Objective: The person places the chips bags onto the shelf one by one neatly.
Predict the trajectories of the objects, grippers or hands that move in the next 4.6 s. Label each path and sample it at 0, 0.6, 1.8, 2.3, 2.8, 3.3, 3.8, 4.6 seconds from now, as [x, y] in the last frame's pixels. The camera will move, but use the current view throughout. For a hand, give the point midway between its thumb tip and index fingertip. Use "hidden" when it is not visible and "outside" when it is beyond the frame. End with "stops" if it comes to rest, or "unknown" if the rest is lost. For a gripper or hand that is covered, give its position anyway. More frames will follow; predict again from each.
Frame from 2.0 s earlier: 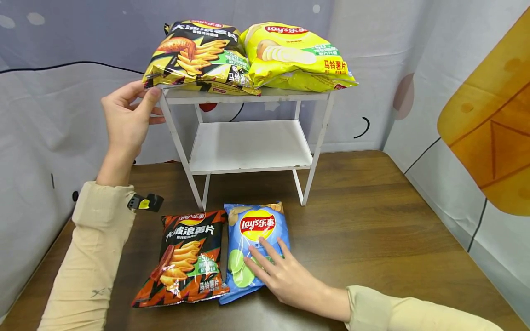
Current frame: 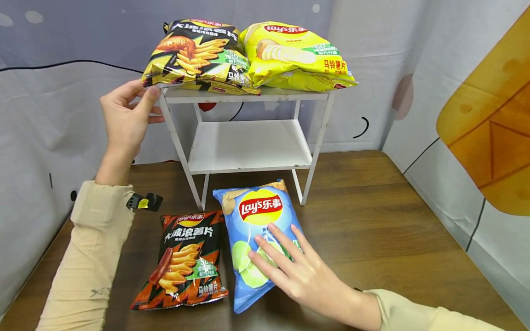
blue Lay's lime chips bag: [264, 240] [258, 217] [241, 161] [231, 147] [225, 140] [222, 137] [219, 138] [218, 140]
right hand: [262, 255] [257, 232] [235, 171] [223, 155] [216, 146] [212, 143] [210, 146] [207, 158]

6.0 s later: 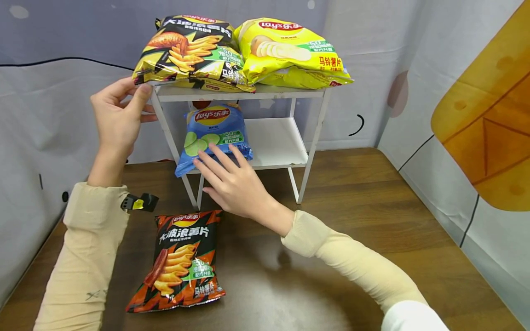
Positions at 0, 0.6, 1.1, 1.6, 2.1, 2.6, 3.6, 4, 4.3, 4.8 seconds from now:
black and orange Lay's chips bag: [181, 260] [181, 260] [181, 260] [181, 260] [181, 260] [181, 260] [182, 257] [183, 252] [187, 250] [194, 252]
right hand: [199, 174] [194, 210] [187, 249] [176, 288] [173, 304] [177, 289] [173, 272] [175, 264] [178, 259] [188, 259]

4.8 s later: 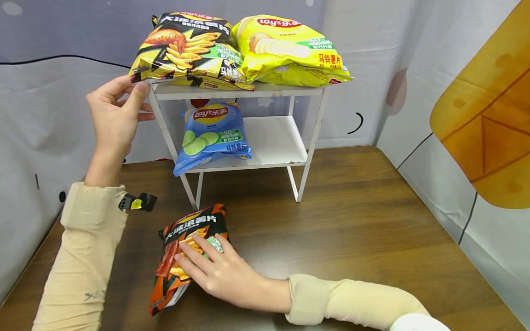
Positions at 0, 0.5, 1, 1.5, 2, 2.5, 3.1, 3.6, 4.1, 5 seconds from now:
black and orange Lay's chips bag: [193, 252] [206, 252] [219, 252] [230, 244] [250, 213] [274, 162] [277, 131] [275, 127] [274, 128] [269, 133]
right hand: [187, 259] [204, 261] [221, 265] [240, 267] [266, 235] [289, 177] [291, 143] [283, 132] [276, 133] [276, 139]

